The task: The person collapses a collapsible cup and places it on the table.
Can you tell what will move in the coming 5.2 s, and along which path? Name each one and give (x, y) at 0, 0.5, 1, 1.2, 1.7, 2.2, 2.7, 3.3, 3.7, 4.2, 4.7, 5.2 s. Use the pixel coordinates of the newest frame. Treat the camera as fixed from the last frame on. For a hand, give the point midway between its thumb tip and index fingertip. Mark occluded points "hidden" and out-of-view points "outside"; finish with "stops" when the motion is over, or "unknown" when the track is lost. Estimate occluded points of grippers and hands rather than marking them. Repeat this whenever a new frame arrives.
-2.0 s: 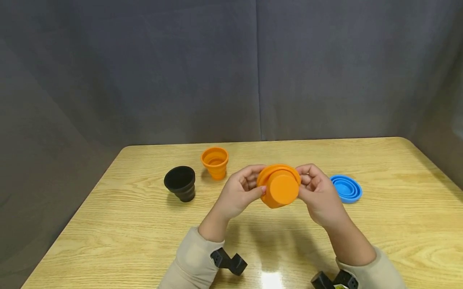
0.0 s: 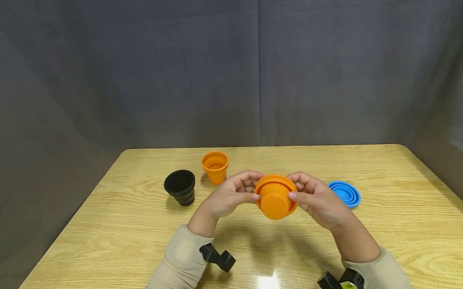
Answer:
orange collapsible cup: (276, 197) (274, 205) (276, 204) (277, 202) (275, 195) (275, 196) (269, 194) (273, 190) stops
left hand: (263, 184) (268, 192) (268, 193) (269, 192) (268, 181) (267, 181) (263, 178) (265, 180) (263, 175) stops
right hand: (283, 187) (278, 195) (278, 195) (279, 193) (282, 189) (280, 191) (274, 187) (280, 183) (281, 181) (283, 184) (281, 182) (285, 180)

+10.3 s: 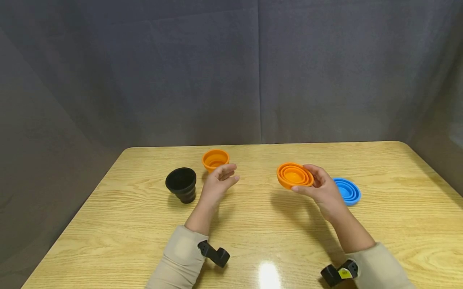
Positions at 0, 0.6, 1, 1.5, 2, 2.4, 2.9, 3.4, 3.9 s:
orange collapsible cup: (295, 177) (302, 180) (304, 183) (303, 187) (303, 189) (303, 191) stops
left hand: (238, 170) (228, 172) (221, 174) (207, 174) (187, 172) (180, 172) (178, 176) (182, 181) (184, 181)
right hand: (295, 174) (301, 177) (304, 179) (302, 181) (302, 183) (302, 187) (304, 189) (307, 188) (307, 184)

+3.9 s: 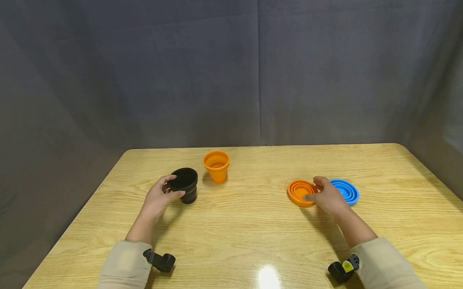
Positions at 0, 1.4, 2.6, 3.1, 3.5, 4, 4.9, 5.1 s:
black collapsible cup: (184, 185) (209, 184) (257, 185) (264, 187) (268, 192) (268, 201) (268, 208) (268, 210)
left hand: (185, 182) (205, 182) (247, 180) (254, 175) (256, 175) (254, 180) (258, 190) (259, 192)
right hand: (306, 184) (280, 183) (270, 178) (274, 173) (277, 178) (281, 189) (276, 191) (276, 194)

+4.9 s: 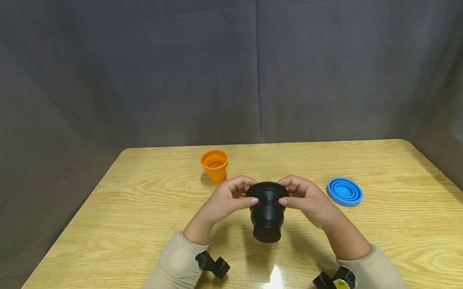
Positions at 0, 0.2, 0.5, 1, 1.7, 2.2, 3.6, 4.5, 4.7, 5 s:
black collapsible cup: (267, 211) (267, 213) (267, 212) (269, 207) (263, 195) (264, 196) (266, 191) (264, 194) (266, 196) (266, 198)
left hand: (257, 192) (258, 193) (258, 193) (258, 191) (255, 181) (256, 182) (255, 181) (251, 184) (253, 188) (253, 188)

